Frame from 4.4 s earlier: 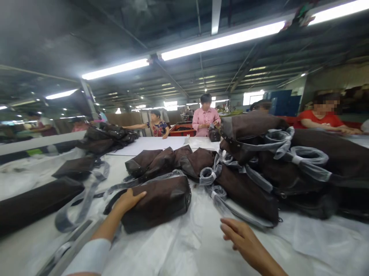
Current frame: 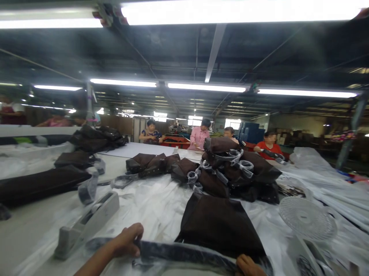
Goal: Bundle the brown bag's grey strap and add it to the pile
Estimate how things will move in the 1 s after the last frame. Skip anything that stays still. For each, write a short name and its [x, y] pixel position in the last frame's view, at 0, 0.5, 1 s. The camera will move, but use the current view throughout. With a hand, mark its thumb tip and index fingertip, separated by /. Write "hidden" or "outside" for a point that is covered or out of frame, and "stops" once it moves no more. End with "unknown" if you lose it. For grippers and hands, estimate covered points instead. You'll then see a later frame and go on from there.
brown bag with grey strap: [219, 228] [214, 221] [206, 222]
left hand: [136, 252]/[139, 241] [186, 216]/[184, 220] [168, 227]/[169, 222]

